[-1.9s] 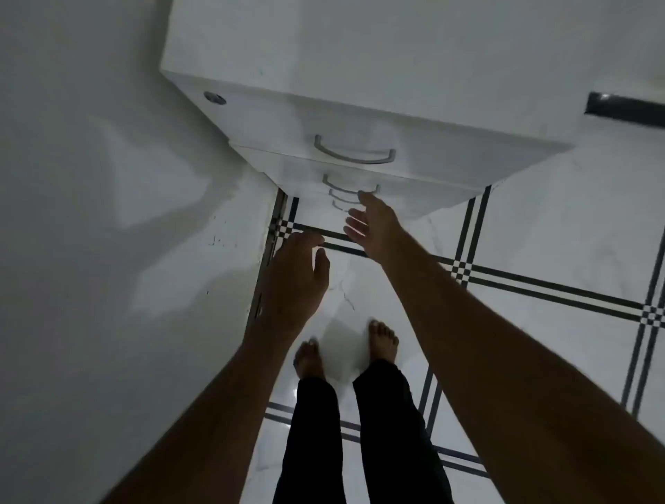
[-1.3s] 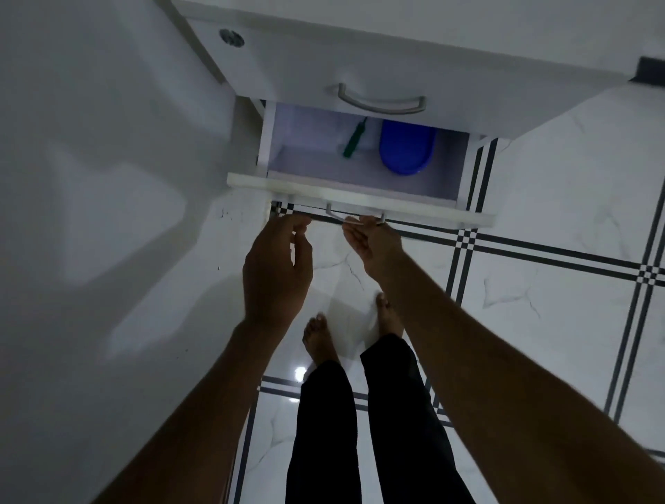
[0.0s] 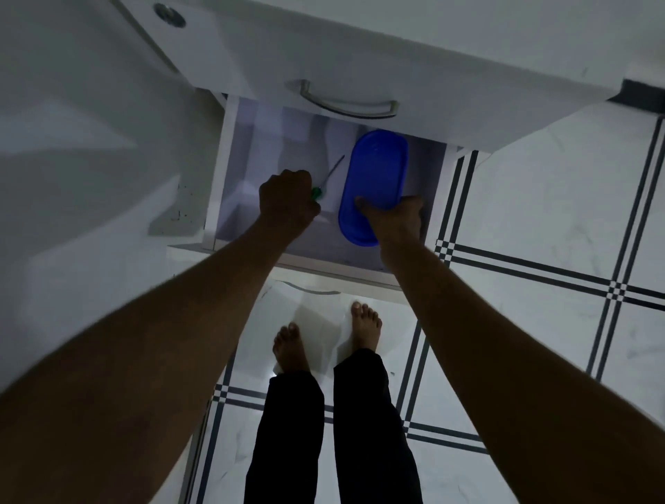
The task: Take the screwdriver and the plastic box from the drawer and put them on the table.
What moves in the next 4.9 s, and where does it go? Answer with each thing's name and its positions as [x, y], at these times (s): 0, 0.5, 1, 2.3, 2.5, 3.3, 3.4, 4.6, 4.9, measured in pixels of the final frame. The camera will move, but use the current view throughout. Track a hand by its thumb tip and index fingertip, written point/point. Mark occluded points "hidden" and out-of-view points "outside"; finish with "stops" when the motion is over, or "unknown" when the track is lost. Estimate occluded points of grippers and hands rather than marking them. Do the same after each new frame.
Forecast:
white drawer with metal handle: [327, 213] [327, 213] [328, 207] [341, 134] [341, 134] [341, 134] [341, 134] hidden hidden
green-handled screwdriver: [322, 185] [213, 221] [180, 284] [237, 227] [238, 231] hidden hidden outside outside
oval plastic box with blue lid: [373, 187] [338, 215] [297, 317] [331, 213] [332, 216] hidden hidden hidden outside
left hand: [316, 199]/[299, 191] [226, 236]/[230, 247] [202, 302]/[203, 296] [248, 249]/[246, 247] [249, 255]/[247, 251] unknown
right hand: [354, 199]/[394, 201] [319, 235]/[342, 238] [277, 357]/[332, 287] [344, 244]/[384, 146] [344, 250]/[385, 153] unknown

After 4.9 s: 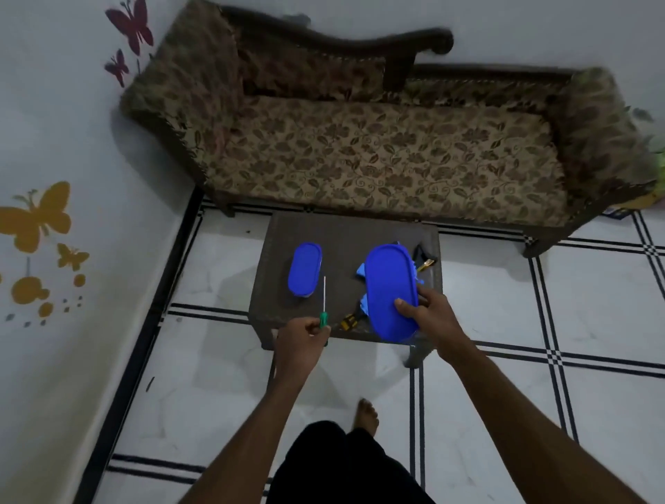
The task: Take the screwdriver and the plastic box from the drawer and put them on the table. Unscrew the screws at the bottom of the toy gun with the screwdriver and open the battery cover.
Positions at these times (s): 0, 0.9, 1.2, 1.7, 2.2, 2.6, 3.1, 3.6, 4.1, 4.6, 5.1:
green-handled screwdriver: [324, 310] [337, 287] [338, 285] [337, 281] [332, 311] stops
oval plastic box with blue lid: [392, 292] [352, 229] stops
dark brown plastic table: [346, 275] [346, 275] [346, 275] [346, 275] [346, 275] [346, 275] [346, 275] [346, 275] [339, 272] [340, 289] [340, 305]
left hand: [330, 329]/[325, 338] [341, 289]/[338, 293] [344, 288]/[339, 288] [346, 288]/[341, 287] [399, 282]/[399, 282] [414, 247]/[415, 249] [409, 196]/[412, 198] [435, 208]/[431, 208] [440, 227]/[436, 228] [440, 247]/[436, 247] [449, 272]/[444, 271]
right hand: [395, 300]/[398, 288] [358, 235]/[359, 231] [360, 233]/[360, 227] [395, 235]/[394, 230] [449, 259]/[446, 258] [441, 212]/[436, 214] [416, 155]/[411, 161] [410, 175]/[406, 179] [410, 213]/[396, 211] [422, 241]/[409, 238] [417, 249]/[411, 253]

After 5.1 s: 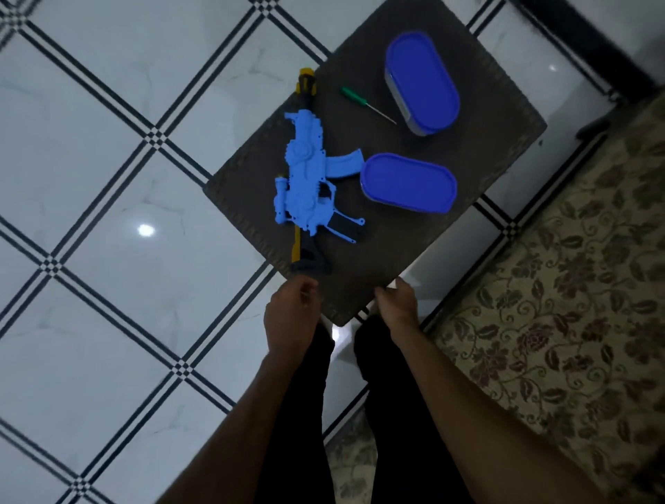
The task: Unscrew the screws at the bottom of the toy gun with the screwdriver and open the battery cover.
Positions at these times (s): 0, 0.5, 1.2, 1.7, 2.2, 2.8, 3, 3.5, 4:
oval plastic box with blue lid: [408, 183] [408, 183] [408, 183] [408, 183] [415, 190] [425, 171] [435, 174] [489, 146] [505, 164]
oval plastic box with blue lid: [422, 83] [422, 83] [422, 83] [422, 83] [422, 88] [418, 53] [424, 53] stops
dark brown plastic table: [374, 154] [379, 171] stops
left hand: [312, 290]/[317, 284] [378, 184]/[381, 178] [359, 105]/[359, 104] [410, 214]/[411, 204] [412, 191]/[379, 185] [411, 167]/[380, 153] [425, 175]/[393, 166] [465, 146]/[453, 117] [425, 165]/[426, 151]
right hand: [377, 289]/[378, 281] [449, 106]/[437, 101] [387, 63]/[381, 59] [445, 143]/[439, 113] [411, 130]/[421, 77] [422, 72]/[420, 31] [445, 127]/[438, 113] [501, 135]/[500, 105] [475, 129]/[468, 116]

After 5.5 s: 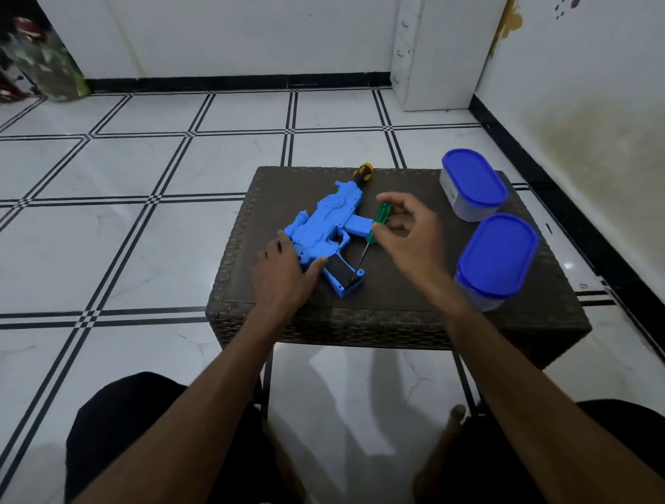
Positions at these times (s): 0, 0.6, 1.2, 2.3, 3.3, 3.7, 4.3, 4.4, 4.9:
green-handled screwdriver: [372, 237] [362, 244] [353, 243] [354, 248] stops
left hand: [324, 257]/[279, 232] [346, 262]/[295, 230] stops
right hand: [376, 225]/[378, 198] [364, 235]/[363, 203] [347, 229]/[340, 215] [345, 232]/[339, 214] [343, 232]/[338, 218] [339, 234]/[336, 223] [340, 232]/[337, 218] [346, 233]/[340, 209] [340, 231]/[340, 219]

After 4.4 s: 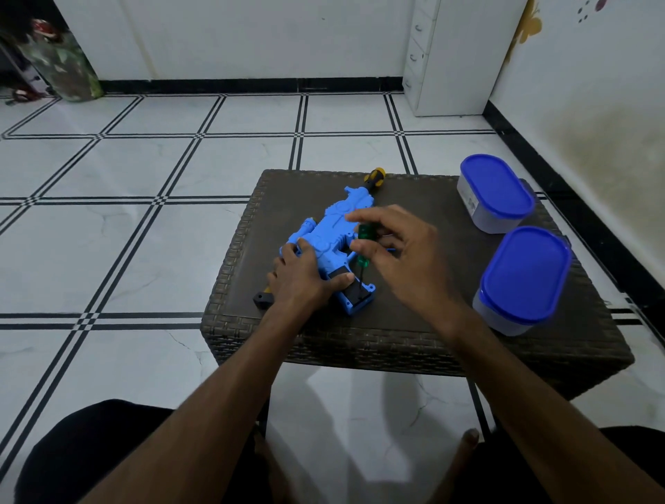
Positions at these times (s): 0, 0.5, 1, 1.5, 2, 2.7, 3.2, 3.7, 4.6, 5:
right hand: [355, 243]/[350, 216] [349, 241]/[350, 227] [349, 249]/[347, 232] [349, 244]/[344, 223] [355, 244]/[353, 225] [370, 241]/[361, 213] [376, 243]/[357, 217] [371, 241]/[355, 217] [362, 243]/[354, 212] [363, 247]/[355, 217]

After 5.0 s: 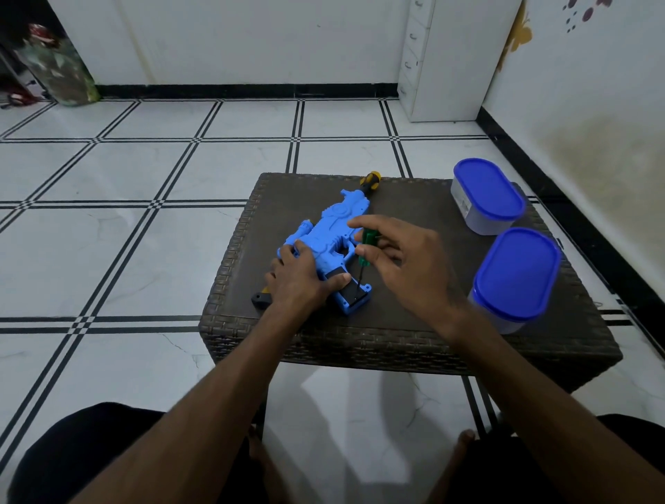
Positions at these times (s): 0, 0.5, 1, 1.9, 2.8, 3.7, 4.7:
left hand: [349, 273]/[298, 237] [348, 288]/[297, 240] stops

